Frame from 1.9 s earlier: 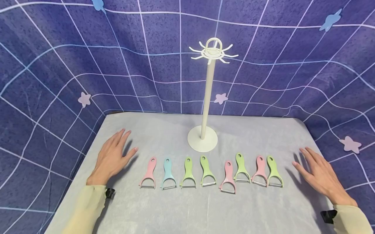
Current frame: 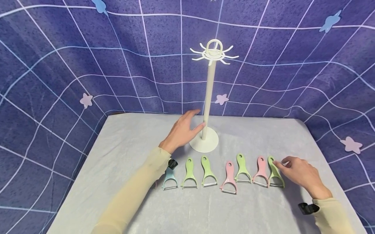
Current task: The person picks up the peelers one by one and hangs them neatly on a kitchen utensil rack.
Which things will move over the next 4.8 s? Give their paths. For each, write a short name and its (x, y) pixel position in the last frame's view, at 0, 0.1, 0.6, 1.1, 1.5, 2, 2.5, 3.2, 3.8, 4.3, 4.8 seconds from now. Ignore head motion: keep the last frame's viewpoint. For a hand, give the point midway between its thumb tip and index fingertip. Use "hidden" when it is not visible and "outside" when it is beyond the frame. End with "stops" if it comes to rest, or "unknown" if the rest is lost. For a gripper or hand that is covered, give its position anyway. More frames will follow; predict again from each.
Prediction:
green peeler: (274, 172) (274, 172) (274, 171) (274, 170) (275, 169) (275, 165) (271, 155) (263, 137) (256, 122) (251, 108) (244, 91)
right hand: (273, 163) (273, 165) (269, 172) (269, 173) (271, 172) (271, 167) (265, 158) (257, 140) (250, 124) (244, 112) (237, 96)

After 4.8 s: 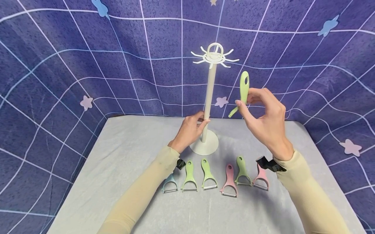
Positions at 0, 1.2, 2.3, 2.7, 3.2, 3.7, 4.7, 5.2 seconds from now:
green peeler: (244, 94) (227, 82) (225, 84) stops
right hand: (237, 99) (221, 87) (218, 90) (219, 90) (224, 94) (231, 112) (255, 157) (261, 170)

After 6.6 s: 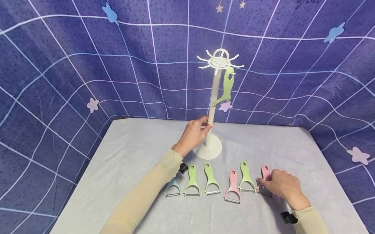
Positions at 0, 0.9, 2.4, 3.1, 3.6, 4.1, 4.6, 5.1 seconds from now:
pink peeler: (266, 178) (266, 177) (275, 159) (274, 145) (271, 132) (264, 116) (256, 101) (252, 90)
right hand: (260, 183) (262, 181) (270, 164) (269, 148) (264, 134) (258, 118) (250, 105) (245, 93)

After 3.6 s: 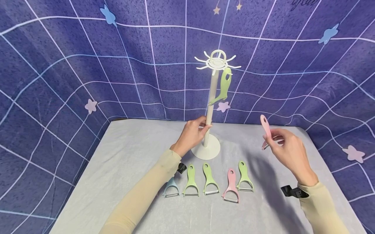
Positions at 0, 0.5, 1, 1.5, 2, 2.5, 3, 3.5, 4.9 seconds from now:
pink peeler: (268, 132) (261, 116) (253, 101) (248, 90) (244, 82) (238, 83) (236, 84) stops
right hand: (261, 134) (255, 118) (247, 105) (242, 93) (237, 86) (232, 86) (230, 88) (230, 90) (235, 132)

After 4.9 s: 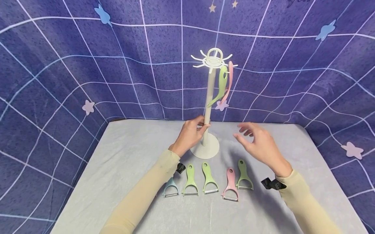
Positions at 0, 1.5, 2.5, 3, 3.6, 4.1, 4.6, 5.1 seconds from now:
green peeler: (244, 175) (243, 175) (242, 173) (244, 173) (247, 170) (249, 168) (251, 163) (252, 155)
right hand: (233, 131) (239, 171) (240, 178) (241, 176) (243, 176) (245, 173) (248, 169) (247, 159)

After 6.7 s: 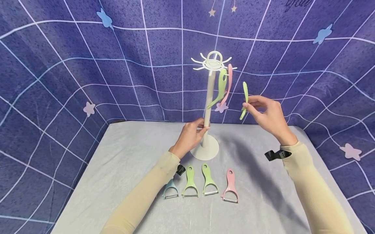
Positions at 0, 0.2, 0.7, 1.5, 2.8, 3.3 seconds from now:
green peeler: (246, 99) (244, 94) (240, 77) (232, 68) (228, 70) (228, 70)
right hand: (240, 103) (237, 96) (233, 80) (225, 73) (226, 82) (232, 95)

